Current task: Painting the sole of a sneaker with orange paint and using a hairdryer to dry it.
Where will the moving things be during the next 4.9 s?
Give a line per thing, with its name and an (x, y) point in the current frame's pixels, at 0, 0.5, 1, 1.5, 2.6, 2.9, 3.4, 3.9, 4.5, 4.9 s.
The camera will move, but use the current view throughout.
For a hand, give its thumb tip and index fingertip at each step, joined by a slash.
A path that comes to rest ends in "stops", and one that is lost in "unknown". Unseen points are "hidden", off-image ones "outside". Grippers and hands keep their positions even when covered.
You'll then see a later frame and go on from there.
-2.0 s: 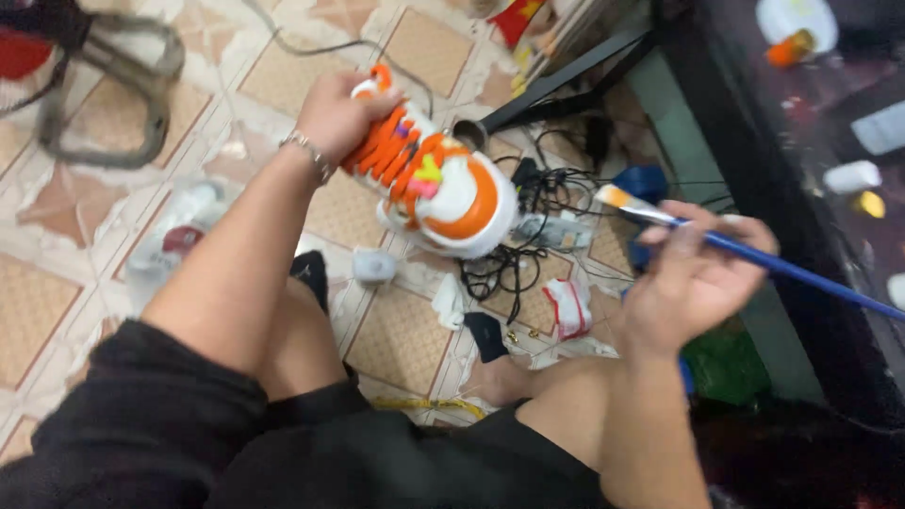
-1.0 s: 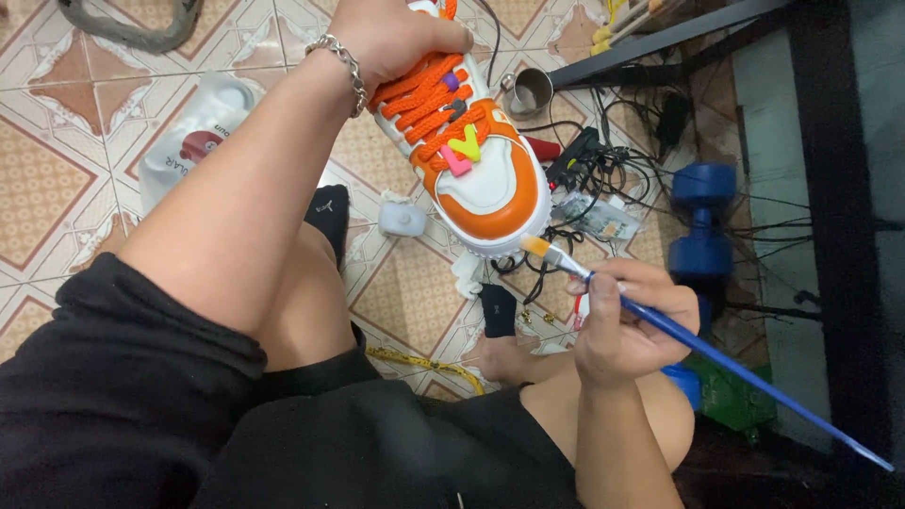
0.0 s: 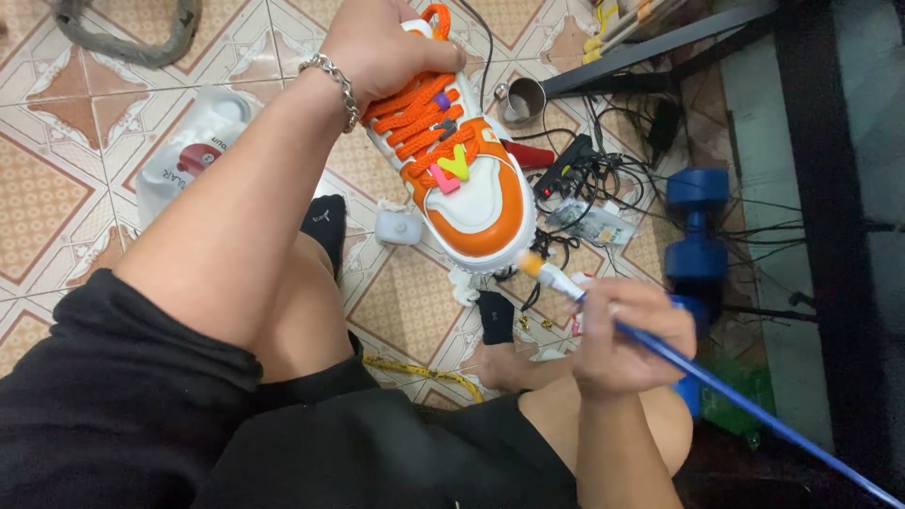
orange and white sneaker: (448, 151) (449, 153) (446, 154) (444, 162) (442, 170) (442, 174) (441, 176) (439, 176) (442, 178) (443, 182)
blue-handled paintbrush: (703, 375) (690, 374) (701, 354) (692, 344) (685, 314) stops
left hand: (461, 67)/(430, 50) (461, 66)/(424, 64) (460, 65)/(426, 65) (463, 68)/(427, 69) (467, 84)/(429, 82) (468, 85)/(427, 83) (474, 87)/(432, 87) (471, 91)/(440, 91) (474, 99)/(438, 101) (476, 109)/(438, 100)
right hand: (592, 297)/(627, 313) (577, 293)/(611, 309) (587, 282)/(622, 297) (577, 286)/(611, 296) (577, 275)/(608, 283) (575, 277)/(605, 288) (573, 267)/(601, 275) (564, 262)/(594, 271) stops

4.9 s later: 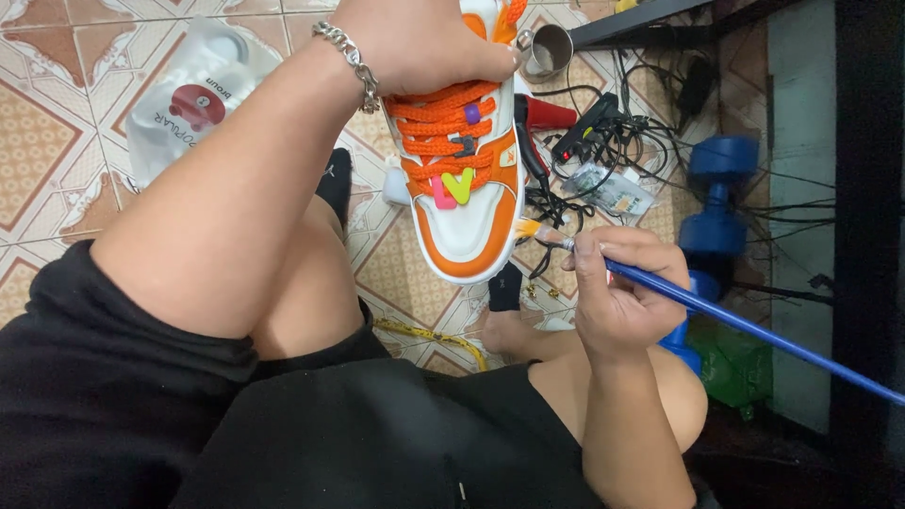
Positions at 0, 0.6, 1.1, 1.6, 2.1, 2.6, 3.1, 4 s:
orange and white sneaker: (457, 150) (456, 159) (451, 135) (458, 137) (473, 138) (513, 135) (552, 163) (518, 154)
blue-handled paintbrush: (713, 310) (719, 315) (735, 310) (761, 325) outside outside outside outside
left hand: (499, 68)/(456, 55) (499, 78)/(474, 28) (472, 32)/(449, 7) (478, 40)/(456, 35) (471, 102)/(433, 94) (456, 108)/(463, 118) (508, 123)/(508, 128) (508, 74)/(486, 86)
right hand: (583, 245)/(616, 254) (593, 231)/(627, 248) (632, 272)/(665, 280) (661, 250)/(694, 267) outside outside outside outside

